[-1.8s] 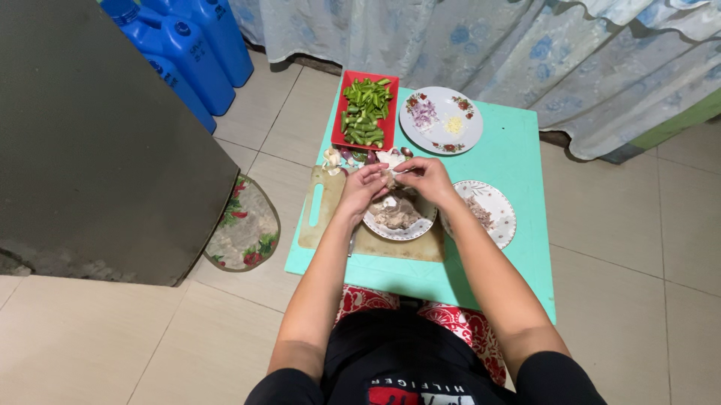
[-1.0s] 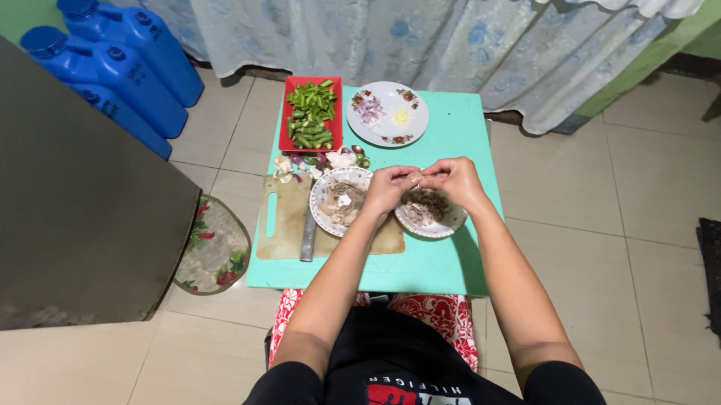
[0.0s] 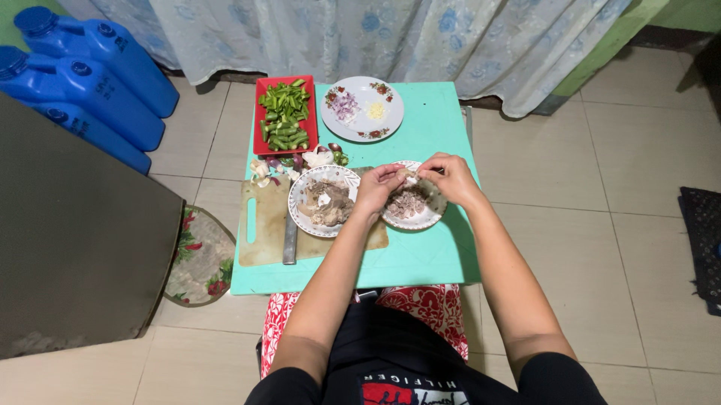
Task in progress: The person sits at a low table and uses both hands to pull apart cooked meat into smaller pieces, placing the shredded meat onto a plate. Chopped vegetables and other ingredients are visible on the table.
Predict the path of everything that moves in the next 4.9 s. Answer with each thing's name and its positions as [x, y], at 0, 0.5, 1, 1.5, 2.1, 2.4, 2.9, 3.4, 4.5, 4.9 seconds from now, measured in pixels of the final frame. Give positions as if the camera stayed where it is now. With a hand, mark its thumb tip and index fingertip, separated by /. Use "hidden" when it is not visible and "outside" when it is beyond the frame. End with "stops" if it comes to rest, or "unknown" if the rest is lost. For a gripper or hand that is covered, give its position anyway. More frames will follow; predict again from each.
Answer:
right hand: [421, 174]/[422, 171] [418, 180]/[416, 172] [417, 178]/[416, 178] [418, 177]/[415, 174] [420, 178]/[422, 174] [423, 174]/[423, 170] [421, 175]/[419, 169] [434, 182]/[424, 176] [416, 178]/[416, 169] [419, 178]/[419, 176]

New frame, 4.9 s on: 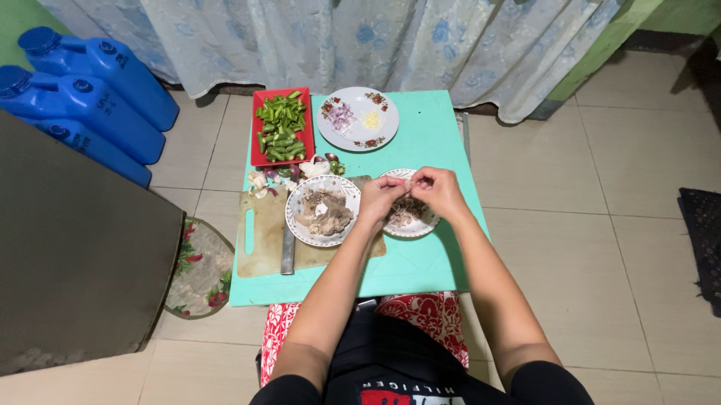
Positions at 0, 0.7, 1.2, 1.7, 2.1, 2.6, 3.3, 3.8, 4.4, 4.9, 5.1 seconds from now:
left hand: [407, 186]/[406, 183] [402, 184]/[403, 181] [403, 184]/[403, 182] [408, 184]/[406, 184] [397, 191]/[398, 187] [394, 192]/[399, 187] [398, 192]/[399, 189] [397, 192]/[397, 187] [395, 192]/[397, 188] [327, 183]/[330, 176] [280, 191]/[283, 184]
right hand: [413, 187]/[413, 185] [423, 186]/[419, 181] [413, 190]/[412, 180] [413, 191]/[416, 187] [417, 197]/[414, 194] [413, 203]/[411, 198] [425, 190]/[414, 187] [407, 191]/[407, 192] [420, 194]/[418, 189] [380, 194]/[378, 190] [334, 203]/[329, 199]

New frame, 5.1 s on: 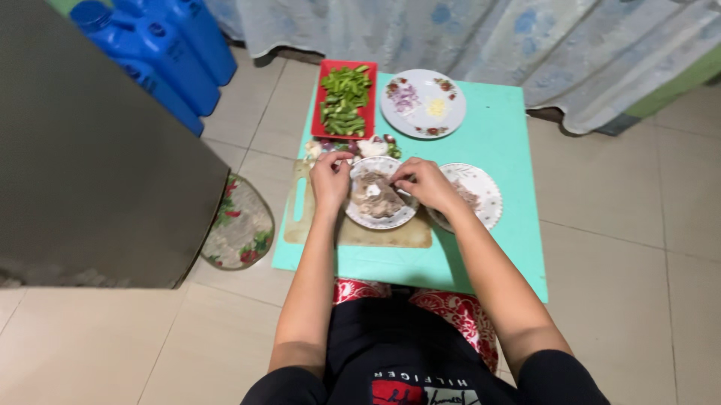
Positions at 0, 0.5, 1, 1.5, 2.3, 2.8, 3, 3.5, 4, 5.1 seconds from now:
chunk of cooked meat: [373, 180] [366, 177] [362, 175] [385, 170] [416, 169] [420, 165] [421, 166] [460, 170] [471, 176] [466, 186]
pale strip of cooked meat: hidden hidden hidden hidden [378, 166] [400, 194] stops
left hand: [345, 162]/[349, 156] [330, 170]/[334, 164] [356, 185]/[347, 172] [378, 178]/[376, 176] [380, 175]/[381, 174] [401, 189]/[397, 184] [407, 171]/[402, 163] [454, 176]/[456, 167] [468, 180]/[468, 173] [458, 190]/[467, 183]
right hand: [398, 185]/[393, 180] [371, 183]/[358, 181] [370, 181]/[368, 169] [393, 182]/[396, 174] [421, 165]/[424, 163] [421, 166]/[416, 159] [426, 170]/[420, 164] [465, 178]/[464, 170] [475, 184]/[476, 177] [477, 189]/[478, 180]

